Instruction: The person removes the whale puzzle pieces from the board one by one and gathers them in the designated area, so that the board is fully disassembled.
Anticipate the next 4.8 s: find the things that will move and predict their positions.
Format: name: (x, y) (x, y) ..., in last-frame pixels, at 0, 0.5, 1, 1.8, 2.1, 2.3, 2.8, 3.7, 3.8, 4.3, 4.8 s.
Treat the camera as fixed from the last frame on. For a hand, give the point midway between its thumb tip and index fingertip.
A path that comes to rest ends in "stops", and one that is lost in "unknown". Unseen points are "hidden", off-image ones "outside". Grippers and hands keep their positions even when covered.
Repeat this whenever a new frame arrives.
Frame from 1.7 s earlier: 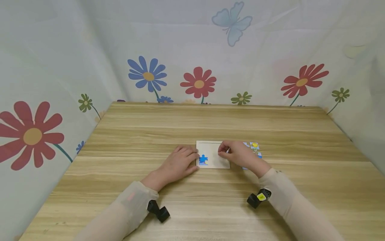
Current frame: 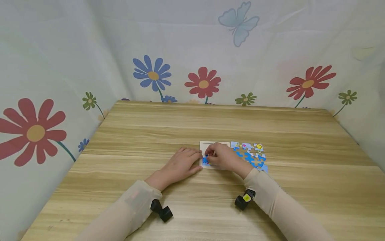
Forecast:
blue whale puzzle piece: (206, 161) (206, 160) (210, 158) (230, 157) (234, 159) (235, 161) (237, 162) stops
right hand: (203, 156) (203, 155) (207, 151) (226, 151) (230, 153) (231, 155) (234, 156) (232, 159) (232, 159) (233, 157) (234, 155)

